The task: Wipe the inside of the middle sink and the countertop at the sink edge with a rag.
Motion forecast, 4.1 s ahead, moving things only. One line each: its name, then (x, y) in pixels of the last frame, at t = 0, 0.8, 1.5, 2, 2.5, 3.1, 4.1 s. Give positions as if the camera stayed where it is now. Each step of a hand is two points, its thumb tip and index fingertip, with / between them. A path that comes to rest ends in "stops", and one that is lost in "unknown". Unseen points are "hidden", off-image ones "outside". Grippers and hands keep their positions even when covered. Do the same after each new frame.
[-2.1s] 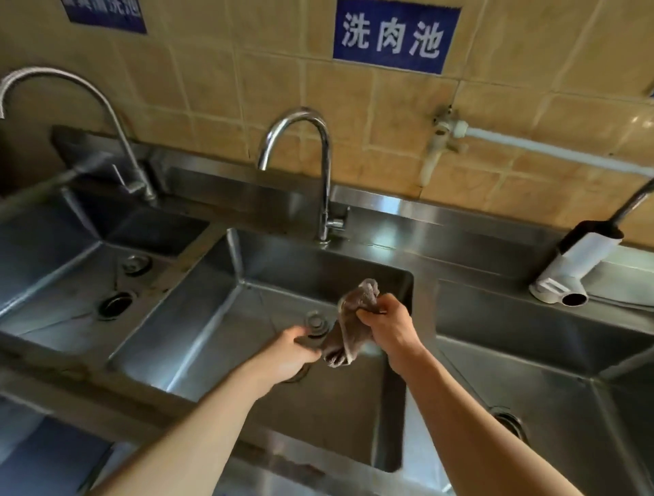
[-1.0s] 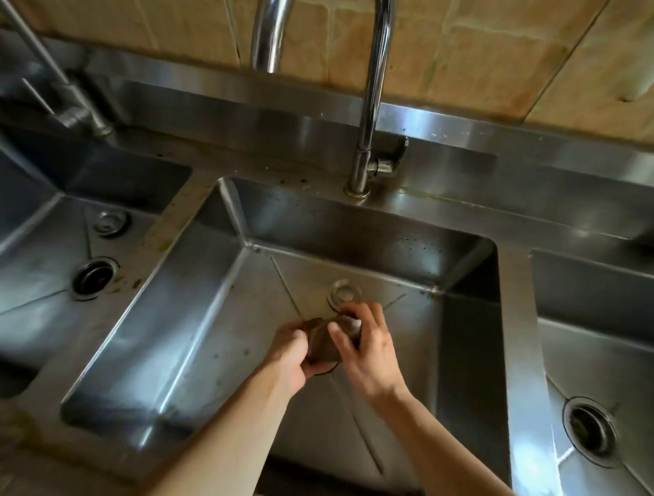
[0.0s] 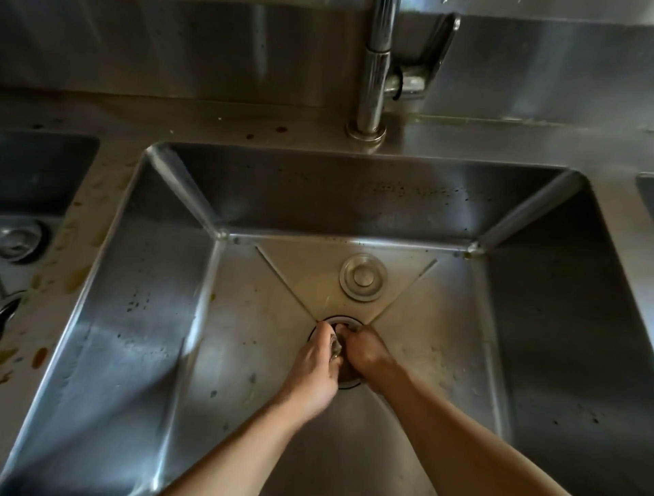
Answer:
gray-brown rag: (338, 350) (347, 346) (345, 353) (339, 338) (349, 338) (348, 358) (346, 354)
left hand: (337, 351)/(336, 338) (334, 305)/(337, 319) (342, 317)/(339, 327) (339, 334)/(354, 343) (332, 306)/(341, 325) (348, 310)/(339, 334) (343, 300)/(331, 322)
right hand: (336, 327)/(330, 345) (347, 310)/(338, 336) (342, 331)/(338, 342) (325, 333)/(334, 295) (345, 295)/(339, 315) (340, 336)/(341, 349) (338, 322)/(330, 344)

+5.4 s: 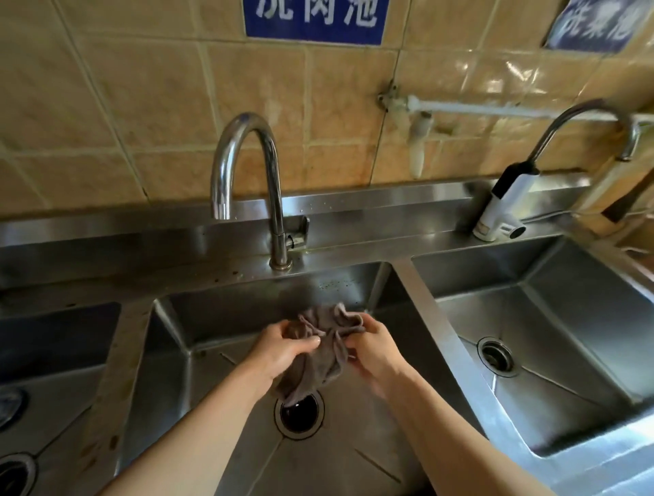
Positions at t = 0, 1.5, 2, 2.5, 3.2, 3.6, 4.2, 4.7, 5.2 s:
gray-brown rag: (321, 348) (438, 187) (372, 200) (431, 196) (462, 194) (417, 216) (417, 218) (414, 222) (454, 201)
left hand: (322, 341)/(317, 331) (374, 253)/(379, 237) (352, 270)/(351, 253) (359, 261)/(365, 250) (366, 258)/(368, 250) (368, 255)/(367, 247) (372, 252)/(371, 246) (366, 256)/(368, 248) (338, 271)/(339, 248)
right hand: (341, 345)/(331, 322) (440, 187)/(452, 169) (359, 223)/(350, 196) (424, 208)/(433, 179) (452, 189)/(478, 193) (408, 209)/(432, 217) (411, 208)/(431, 218) (406, 215)/(429, 219) (453, 207)/(463, 185)

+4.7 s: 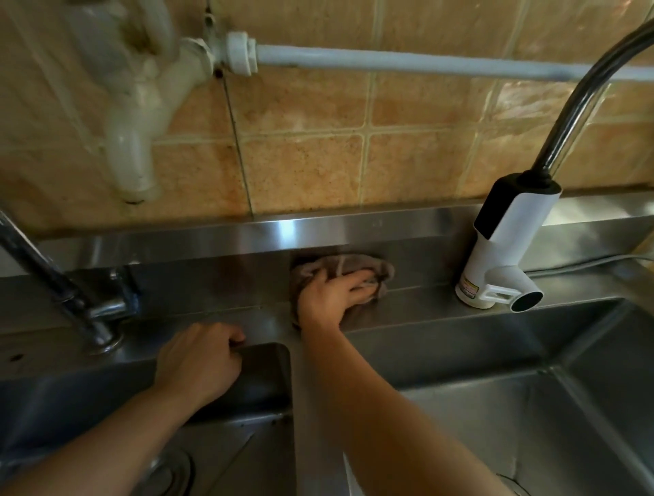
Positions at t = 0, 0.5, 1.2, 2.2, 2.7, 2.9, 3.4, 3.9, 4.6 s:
gray-brown rag: (342, 276) (401, 243) (275, 241) (153, 242) (215, 271) (194, 276) (146, 329) (248, 317) (285, 312)
left hand: (236, 340)/(251, 322) (167, 374)/(189, 325) (108, 384)/(133, 353) (70, 366)/(66, 369) (90, 379)/(110, 357) (88, 362)/(106, 344) (84, 365)/(104, 355) (87, 366)/(107, 350) (149, 346)/(169, 314)
right hand: (326, 266)/(372, 271) (400, 255)/(417, 217) (277, 274)/(248, 229) (169, 282)/(91, 247) (221, 310)/(178, 280) (189, 315)/(155, 290) (165, 343)/(133, 329) (237, 327)/(222, 305) (283, 321)/(274, 302)

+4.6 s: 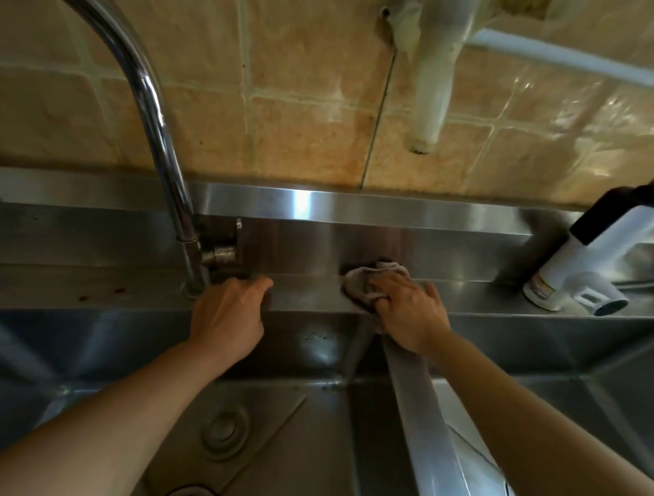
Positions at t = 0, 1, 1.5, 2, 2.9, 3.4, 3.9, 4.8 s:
gray-brown rag: (374, 285) (494, 294) (480, 275) (416, 241) (267, 281) (431, 284) (393, 289) (396, 321)
left hand: (255, 296)/(271, 269) (272, 299)/(278, 294) (272, 296)/(279, 289) (207, 319)/(231, 288) (185, 310)/(206, 304) (277, 315)/(298, 289) (285, 317)/(299, 292) (315, 344)/(330, 290)
right hand: (375, 293)/(361, 275) (483, 282)/(513, 272) (480, 265)/(513, 261) (396, 255)/(439, 217) (236, 302)/(225, 273) (409, 289)/(413, 276) (368, 298)/(363, 277) (376, 336)/(379, 297)

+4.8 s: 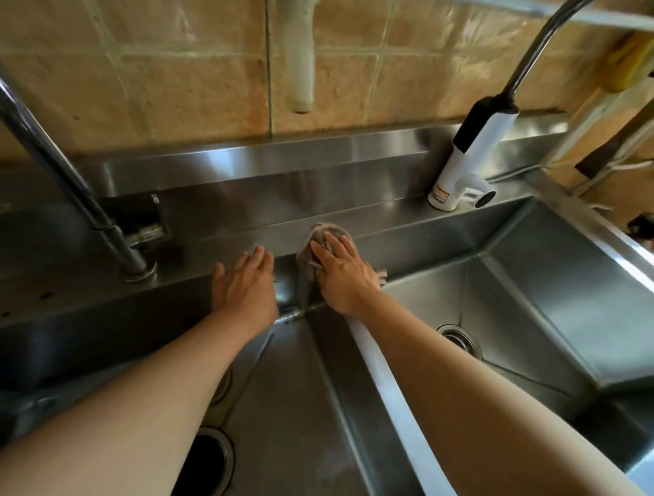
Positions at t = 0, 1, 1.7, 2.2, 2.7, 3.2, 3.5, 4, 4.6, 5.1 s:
gray-brown rag: (329, 254) outside outside outside outside hidden hidden hidden outside outside
left hand: (265, 292)/(267, 243) outside outside outside outside unknown
right hand: (315, 270)/(311, 237) outside outside outside outside unknown

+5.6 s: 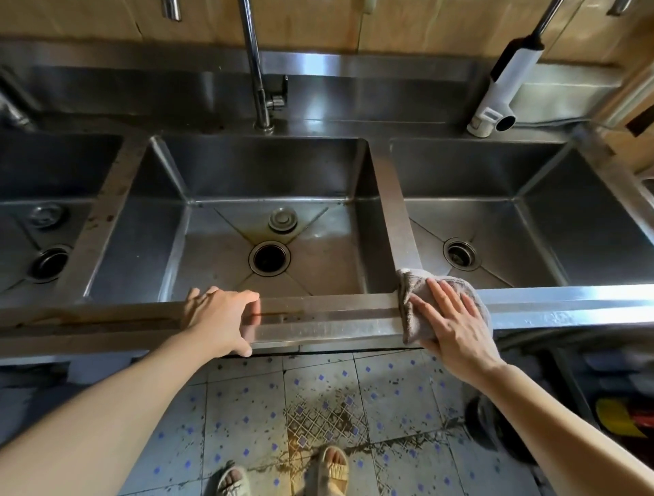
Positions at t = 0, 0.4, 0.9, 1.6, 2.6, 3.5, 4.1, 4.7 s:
gray-brown rag: (437, 304) (300, 313) (319, 315) (137, 321) (244, 318) (23, 324) (53, 323) (2, 327)
left hand: (256, 346)/(257, 299) (229, 350)/(223, 278) (168, 352)/(170, 287) (78, 359)/(92, 294) (83, 357)/(100, 301) outside outside outside
right hand: (418, 340)/(414, 301) (271, 349)/(270, 299) (307, 340)/(313, 303) (132, 356)/(124, 311) (235, 351)/(230, 308) outside/(2, 314) (33, 364)/(36, 315) outside

